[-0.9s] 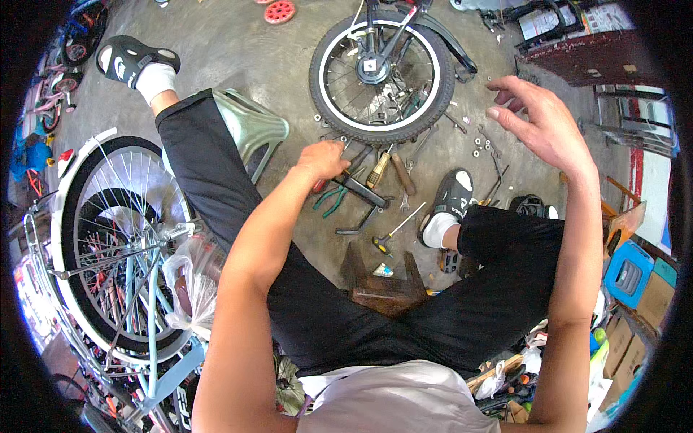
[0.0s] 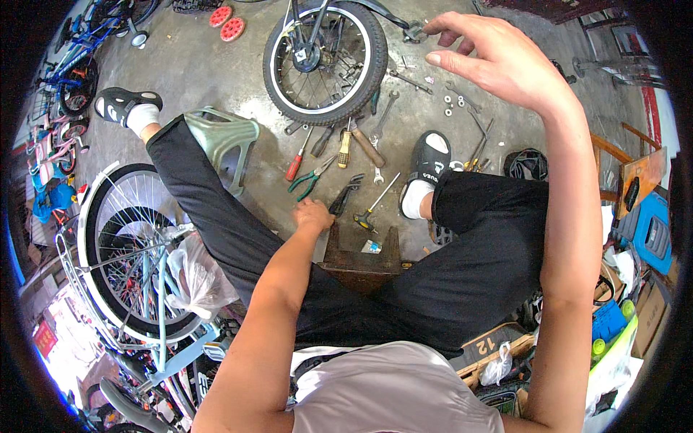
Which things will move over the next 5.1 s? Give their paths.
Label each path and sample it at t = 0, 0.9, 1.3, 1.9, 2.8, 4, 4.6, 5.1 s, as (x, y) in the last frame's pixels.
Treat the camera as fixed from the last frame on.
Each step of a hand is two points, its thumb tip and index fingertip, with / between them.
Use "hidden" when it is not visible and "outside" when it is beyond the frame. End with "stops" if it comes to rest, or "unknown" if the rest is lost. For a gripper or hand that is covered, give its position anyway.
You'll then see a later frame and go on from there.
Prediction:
black bent metal bracket: (340, 199) (358, 172) (422, 85) (437, 76) (436, 85) (429, 90) (327, 61) (431, 96)
black bent metal bracket: (344, 201) (362, 176) (436, 90) (450, 80) (447, 87) (437, 93) (448, 85) (437, 98)
left hand: (332, 218)/(315, 208) (351, 186)/(354, 185) (411, 142)/(418, 119) (375, 141)/(397, 130) (404, 142)/(384, 102) (412, 150)/(384, 123) (351, 130)/(328, 112) (417, 152)/(389, 122)
right hand: (433, 55)/(434, 26) (435, 88)/(440, 69) (427, 109)/(422, 102) (446, 68)/(425, 72) (437, 79)/(413, 72) (413, 96)/(400, 89) (480, 41)/(401, 63) (447, 73)/(398, 81)

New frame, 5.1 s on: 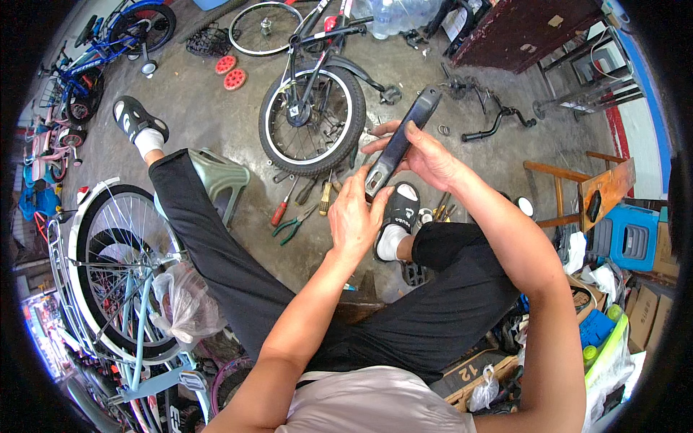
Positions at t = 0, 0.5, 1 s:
black bent metal bracket: (398, 143) (393, 137) (367, 101)
black bent metal bracket: (402, 142) (397, 138) (388, 106)
left hand: (388, 189)/(367, 166) (352, 176)/(363, 180) (355, 167)/(368, 176)
right hand: (409, 123)/(374, 132) (380, 151)/(371, 141) (370, 142)/(375, 99)

